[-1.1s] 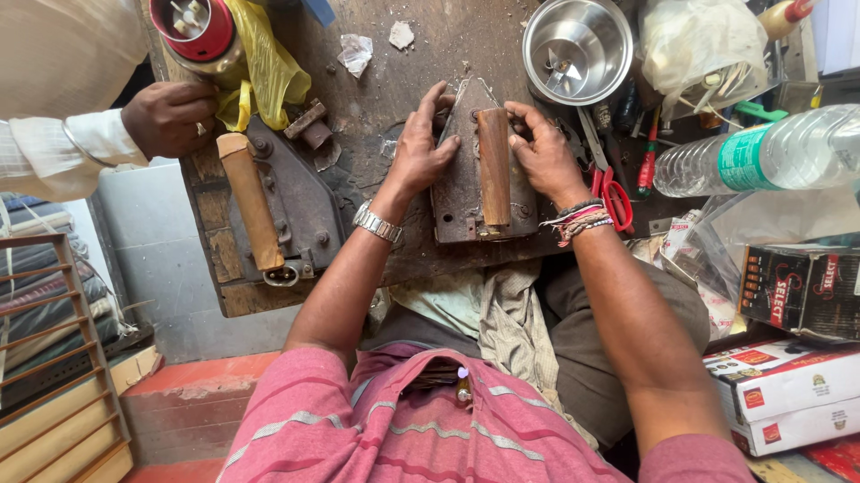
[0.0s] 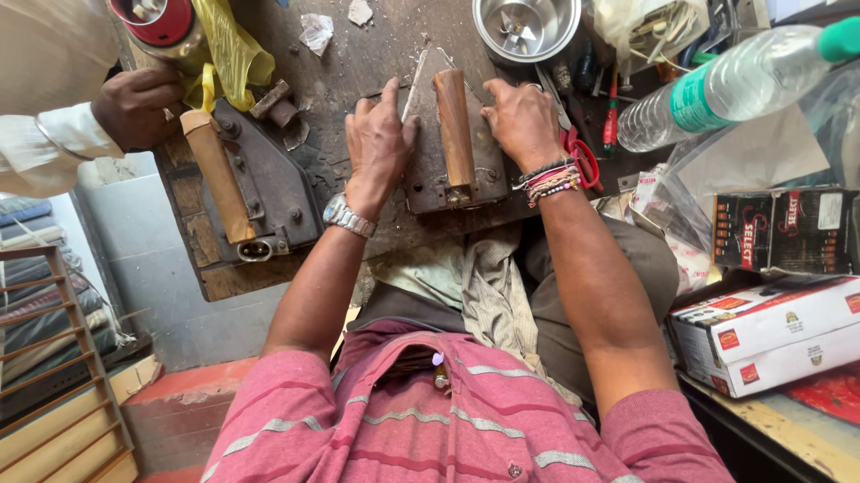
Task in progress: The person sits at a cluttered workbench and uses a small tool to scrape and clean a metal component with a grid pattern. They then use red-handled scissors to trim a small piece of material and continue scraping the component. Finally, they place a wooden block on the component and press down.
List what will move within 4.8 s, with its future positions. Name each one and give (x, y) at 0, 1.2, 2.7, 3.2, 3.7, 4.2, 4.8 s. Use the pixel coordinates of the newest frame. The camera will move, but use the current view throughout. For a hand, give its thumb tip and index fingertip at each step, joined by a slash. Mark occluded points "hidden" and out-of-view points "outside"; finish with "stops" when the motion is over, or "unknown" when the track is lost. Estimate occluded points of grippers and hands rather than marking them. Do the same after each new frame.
rusty clothes iron with wooden handle and bare metal plate: (450, 137) (441, 122) (430, 147) (427, 145) (434, 141) (452, 133) (452, 133)
left hand: (412, 119)/(392, 82) (423, 196)/(384, 145) (398, 104)/(372, 48) (403, 103)/(384, 29) (403, 98)/(381, 40) (385, 173)/(383, 149) (427, 212)/(401, 168)
right hand: (482, 112)/(488, 82) (510, 105)/(515, 103) (426, 107)/(433, 50) (405, 111)/(416, 42) (428, 105)/(433, 56) (505, 156)/(507, 122) (521, 200)/(535, 159)

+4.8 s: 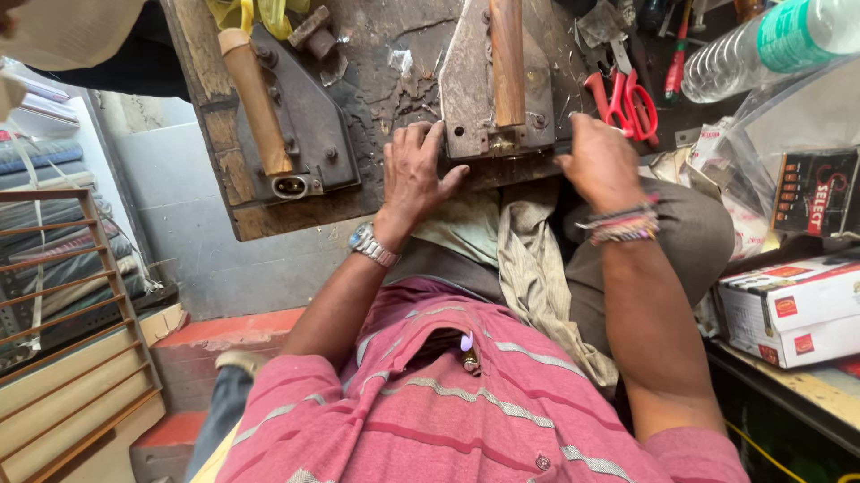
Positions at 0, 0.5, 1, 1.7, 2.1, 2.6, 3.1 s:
rusty clothes iron with wooden handle and bare metal plate: (499, 75) (494, 82) (485, 44) (485, 53) (486, 50) (493, 46) (495, 32)
left hand: (458, 169)/(435, 119) (452, 165)/(437, 118) (448, 126)/(427, 80) (447, 127)/(427, 83) (453, 125)/(426, 75) (458, 127)/(437, 71) (420, 94)/(407, 71)
right hand: (559, 161)/(578, 117) (548, 141)/(552, 121) (539, 107)/(542, 75) (534, 111)/(542, 77) (504, 124)/(546, 77) (493, 119)/(553, 84) (539, 128)/(564, 96)

